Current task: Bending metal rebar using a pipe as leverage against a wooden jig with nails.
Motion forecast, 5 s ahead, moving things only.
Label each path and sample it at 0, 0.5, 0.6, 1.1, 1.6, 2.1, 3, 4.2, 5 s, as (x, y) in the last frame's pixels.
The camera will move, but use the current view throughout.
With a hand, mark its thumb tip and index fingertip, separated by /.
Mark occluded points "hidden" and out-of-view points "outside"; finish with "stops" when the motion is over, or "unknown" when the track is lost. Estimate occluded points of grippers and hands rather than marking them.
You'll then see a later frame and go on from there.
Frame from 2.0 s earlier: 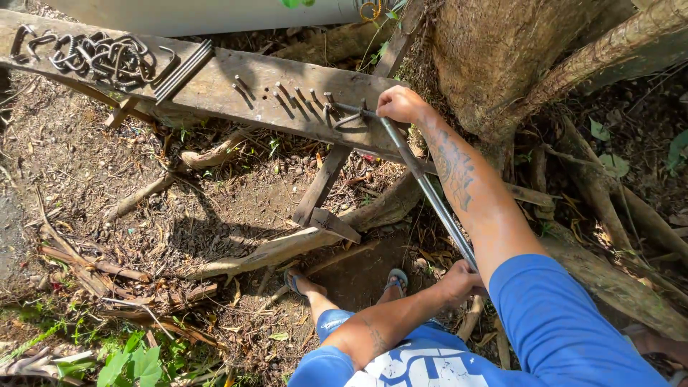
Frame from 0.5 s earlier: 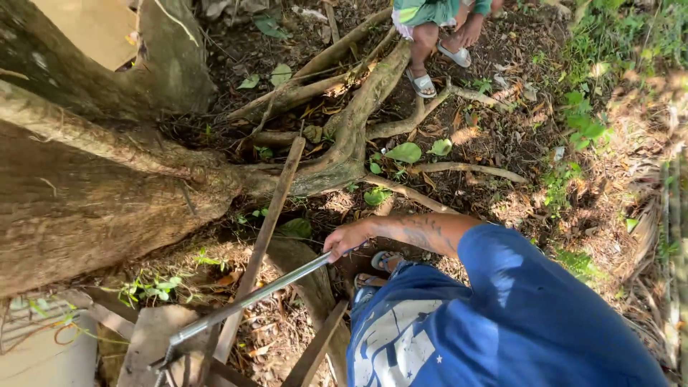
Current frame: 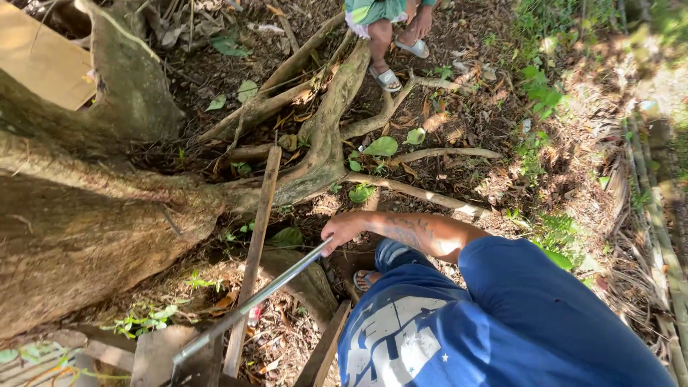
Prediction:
long steel pipe: (253, 301) (256, 300) (257, 298) (257, 300) (252, 298) (254, 298) (260, 296) (261, 296) (266, 284)

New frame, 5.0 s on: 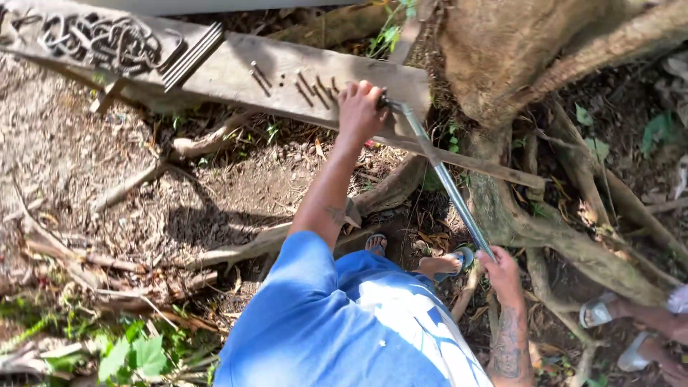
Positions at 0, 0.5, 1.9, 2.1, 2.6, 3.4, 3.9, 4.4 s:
short ribbed rebar piece: (391, 104) (390, 105) (390, 101) (374, 101) stops
left hand: (386, 112)/(381, 93) (385, 117)/(378, 94) (378, 113)/(377, 92) (355, 90)/(365, 73) (346, 100)/(353, 80) (343, 98)/(354, 95) stops

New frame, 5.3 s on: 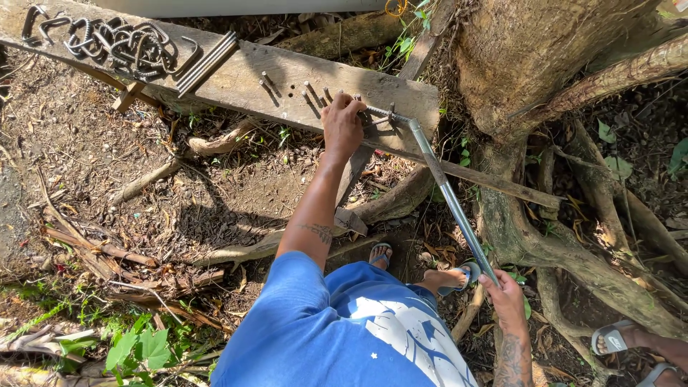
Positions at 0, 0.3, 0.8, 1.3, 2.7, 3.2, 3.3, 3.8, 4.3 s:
left hand: (352, 113)/(364, 110) (353, 113)/(364, 110) (354, 114)/(363, 109) (354, 115)/(363, 110) (354, 114)/(361, 110) (355, 120)/(347, 117) stops

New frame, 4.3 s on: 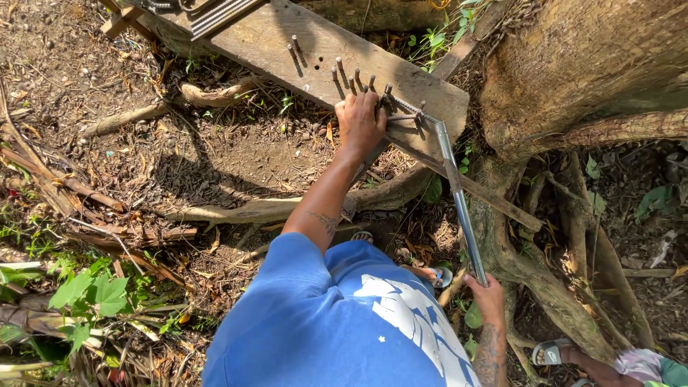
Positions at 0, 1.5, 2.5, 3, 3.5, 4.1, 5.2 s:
long steel pipe: (462, 204) (457, 207) (441, 197) (439, 201) (442, 198) (452, 192) (455, 184)
short ribbed rebar piece: (406, 106) (382, 59) (386, 82) (376, 101) (376, 114) (393, 137) (283, 240)
left hand: (379, 107)/(375, 103) (369, 50)/(370, 47) (376, 87)/(365, 91) (356, 117)/(355, 119) (380, 145)/(371, 150) (396, 156)/(388, 169) (307, 321)/(308, 327)
right hand: (464, 275)/(470, 275) (475, 283)/(482, 293) (435, 282)/(437, 286) (433, 281)/(436, 287) (427, 267)/(427, 273) (444, 264)/(445, 267) (472, 251)/(486, 260)

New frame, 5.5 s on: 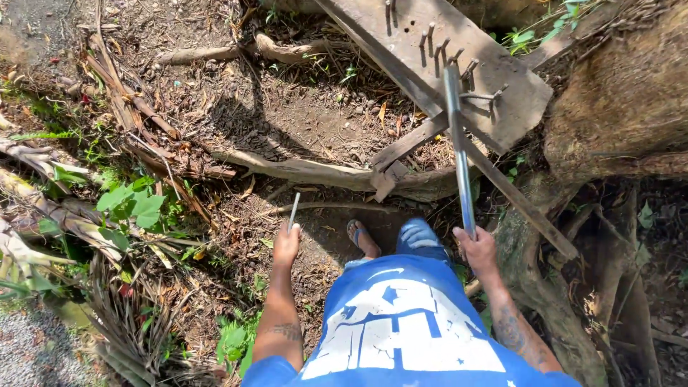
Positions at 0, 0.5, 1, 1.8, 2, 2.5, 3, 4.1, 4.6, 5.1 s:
long steel pipe: (461, 153) (393, 94) (370, 58) (372, 60) (374, 61) (362, 30) outside outside outside outside
short ribbed rebar piece: (295, 211) (275, 324) (265, 275) (196, 83) (215, 48) outside outside outside stops
left hand: (296, 225)/(295, 231) (291, 334)/(282, 327) (270, 283)/(274, 290) (197, 93)/(201, 105) (205, 58)/(216, 71) outside outside outside outside outside
right hand: (455, 230)/(463, 242) (410, 175)/(417, 188) (389, 127)/(396, 135) (388, 119)/(395, 129) (389, 120)/(396, 133) (346, 90)/(349, 106) (315, 40)/(314, 53) (335, 34)/(335, 46) (342, 23)/(340, 38) (339, 17)/(337, 33)

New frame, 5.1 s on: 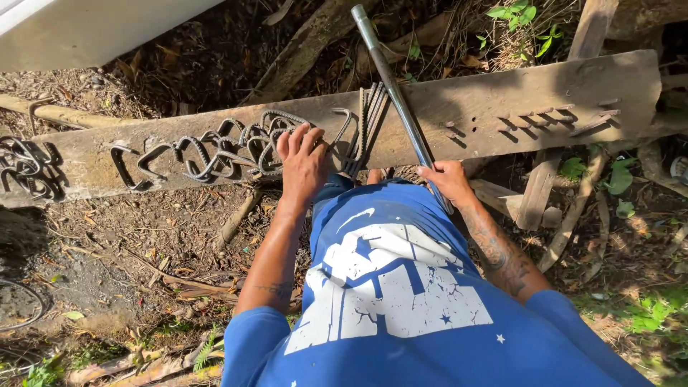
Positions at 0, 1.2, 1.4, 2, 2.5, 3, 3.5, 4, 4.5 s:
long steel pipe: (401, 105) (397, 94) (396, 93) (398, 98) (395, 97) (396, 95) (385, 89) (397, 86) (411, 80)
short ribbed rebar piece: (362, 127) (362, 127) (362, 127) (288, 134) (201, 151) (202, 155) hidden hidden hidden
left hand: (327, 153)/(325, 151) (342, 160)/(342, 147) (343, 161)/(341, 150) (289, 156)/(286, 150) (234, 159)/(232, 157) (278, 150)/(262, 139) (360, 150)/(352, 131) (365, 134)/(360, 116) (357, 134)/(362, 113)
right hand: (419, 170)/(425, 179) (421, 163)/(425, 172) (422, 163)/(425, 172) (424, 165)/(426, 172) (423, 162)/(424, 170) (424, 162)/(427, 172) (414, 162)/(417, 173) (413, 166)/(413, 169) (405, 160)/(408, 162)

